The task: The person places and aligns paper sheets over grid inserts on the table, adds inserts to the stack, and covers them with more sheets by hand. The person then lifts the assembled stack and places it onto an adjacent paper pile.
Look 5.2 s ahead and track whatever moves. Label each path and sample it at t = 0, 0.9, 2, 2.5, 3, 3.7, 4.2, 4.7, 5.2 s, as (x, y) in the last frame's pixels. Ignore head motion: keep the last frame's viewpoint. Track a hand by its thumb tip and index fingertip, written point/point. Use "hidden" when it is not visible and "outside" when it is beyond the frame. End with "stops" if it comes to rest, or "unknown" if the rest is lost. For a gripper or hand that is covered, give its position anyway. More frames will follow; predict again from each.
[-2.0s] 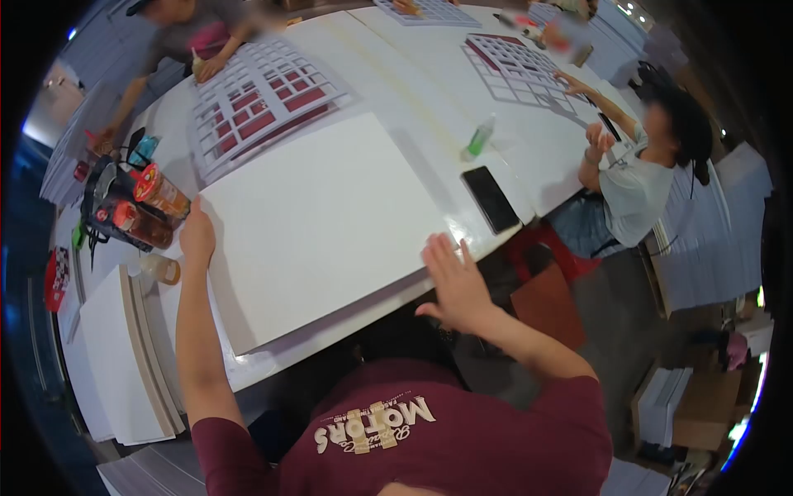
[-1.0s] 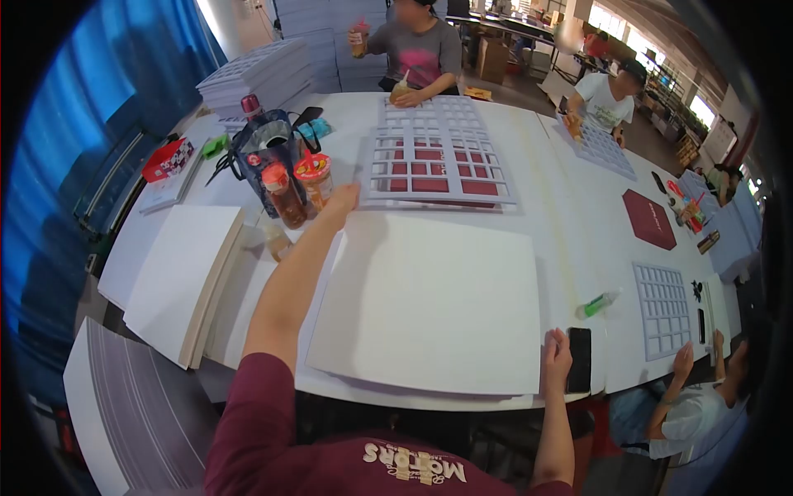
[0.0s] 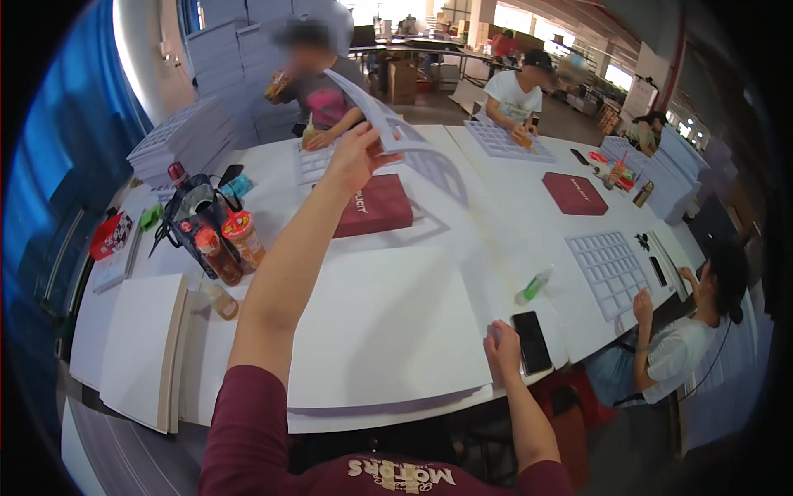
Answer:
lavender grid insert: (403, 139) (371, 325) (415, 315) (418, 312) (374, 325) stops
left hand: (375, 129)/(383, 125) (254, 378)/(264, 368) unknown
right hand: (491, 339)/(497, 324) (517, 366)/(497, 352) (461, 388)/(489, 364) (469, 387)/(489, 365) (428, 469)/(465, 446) unknown

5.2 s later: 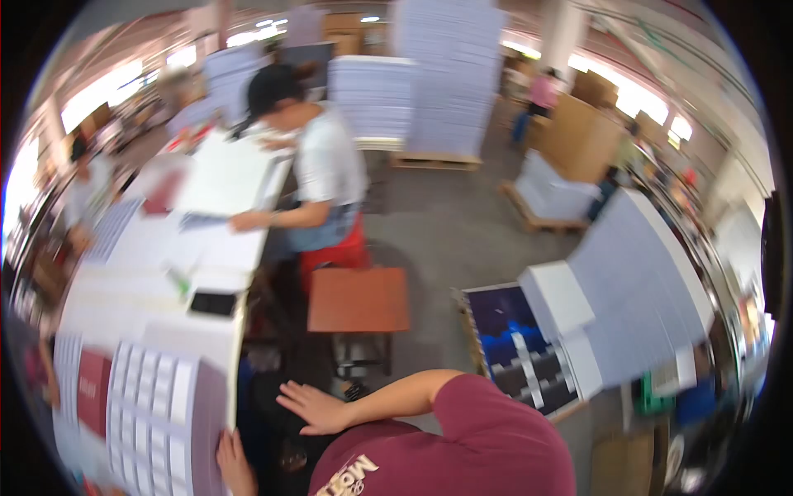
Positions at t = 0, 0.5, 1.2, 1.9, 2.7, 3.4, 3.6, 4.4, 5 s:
large white paper sheet: hidden hidden hidden hidden hidden (93, 451) (112, 422) (134, 422) (138, 424)
right hand: (305, 431)/(280, 397) (291, 451)/(260, 436) (279, 466)/(259, 460) (271, 463)/(258, 462) (270, 458)/(257, 457) (136, 354)/(134, 355) (156, 345)/(154, 340) (187, 357)/(182, 349) (186, 357)/(181, 348)

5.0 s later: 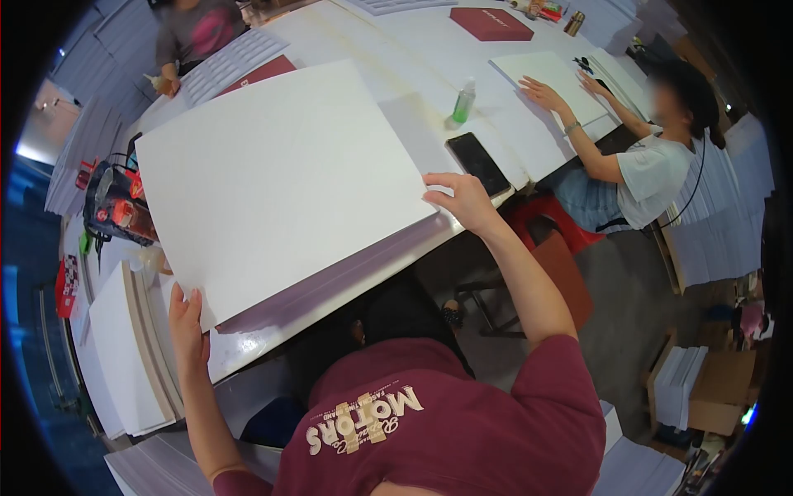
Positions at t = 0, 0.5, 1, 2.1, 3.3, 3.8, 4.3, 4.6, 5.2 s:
large white paper sheet: (283, 186) (267, 193) (264, 199) (254, 212) (253, 216) (261, 206) (290, 201) stops
left hand: (194, 288)/(195, 272) (196, 293)/(192, 275) (201, 296)/(199, 279) (206, 304)/(193, 275) (202, 260)/(194, 245) (188, 203)/(183, 189) (196, 191)/(184, 184) (195, 192)/(180, 185) (311, 249)/(306, 211)
right hand: (427, 197)/(427, 180) (411, 226)/(411, 187) (383, 270)/(372, 224) (323, 304)/(292, 275) (258, 349)/(216, 327) (231, 318)/(209, 282) (296, 125)/(315, 92) (323, 117)/(346, 87) (339, 303)/(327, 236)

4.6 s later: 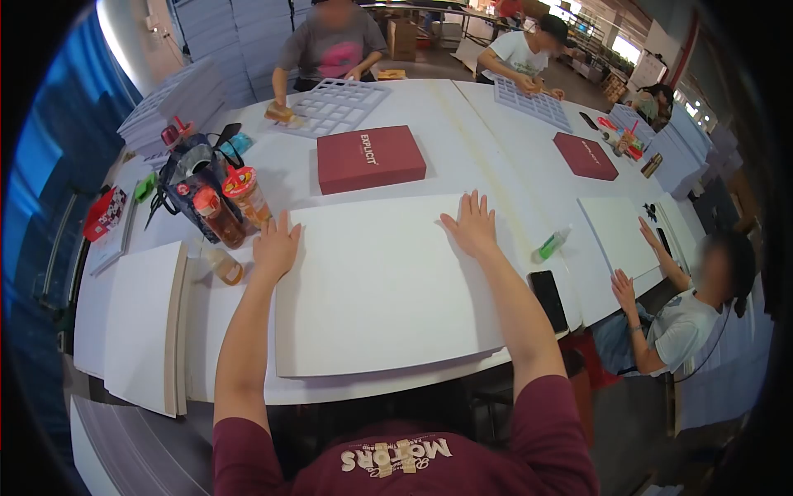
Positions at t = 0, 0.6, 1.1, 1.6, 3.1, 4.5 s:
left hand: (296, 228)/(281, 212) (406, 341)/(415, 307) (277, 343)/(272, 324) (283, 347)/(289, 330) (270, 332)/(267, 315) (232, 298)/(204, 295)
right hand: (444, 219)/(469, 197) (416, 395)/(429, 338) (498, 302)/(502, 285) (484, 315)/(497, 284) (502, 299)/(503, 287) (503, 292)/(502, 290)

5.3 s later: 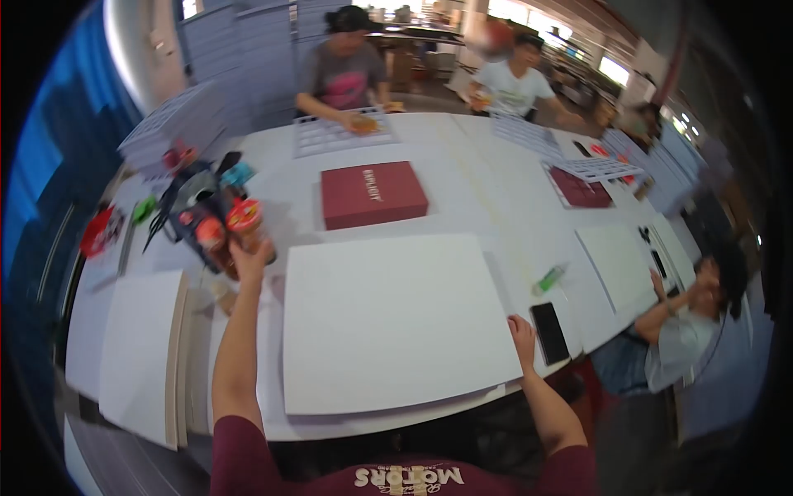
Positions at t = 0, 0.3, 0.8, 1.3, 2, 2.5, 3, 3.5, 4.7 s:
drink cup with red lid and straw: (249, 228) (251, 227) (236, 281) (222, 431) outside outside outside outside (246, 222)
left hand: (267, 242)/(236, 231) (266, 220)/(247, 212) (258, 281)/(224, 263) (257, 444)/(187, 409) outside outside outside outside/(260, 494) (263, 212)/(235, 210)

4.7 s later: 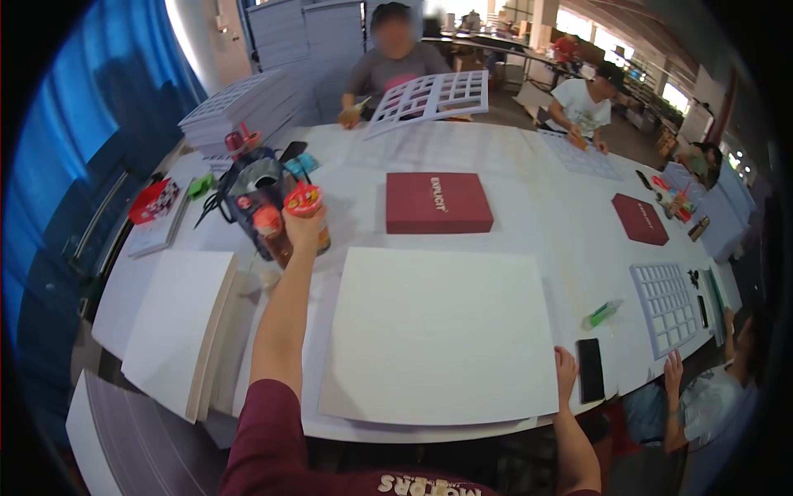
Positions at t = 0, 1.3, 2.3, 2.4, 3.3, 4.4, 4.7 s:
lavender grid insert: (430, 99) (424, 195) (417, 302) (410, 356) (446, 345) (435, 333) (435, 333)
left hand: (325, 207)/(296, 202) (253, 375)/(259, 372) (257, 372)/(257, 370) (257, 372)/(259, 370) (321, 419)/(305, 393) (264, 405)/(249, 393) (189, 405)/(179, 406)
right hand: (550, 363)/(553, 352) (473, 233)/(457, 224) (508, 395)/(489, 379) (487, 446)/(467, 431) (547, 425)/(575, 393) (570, 401)/(574, 383) (585, 387)/(589, 369)

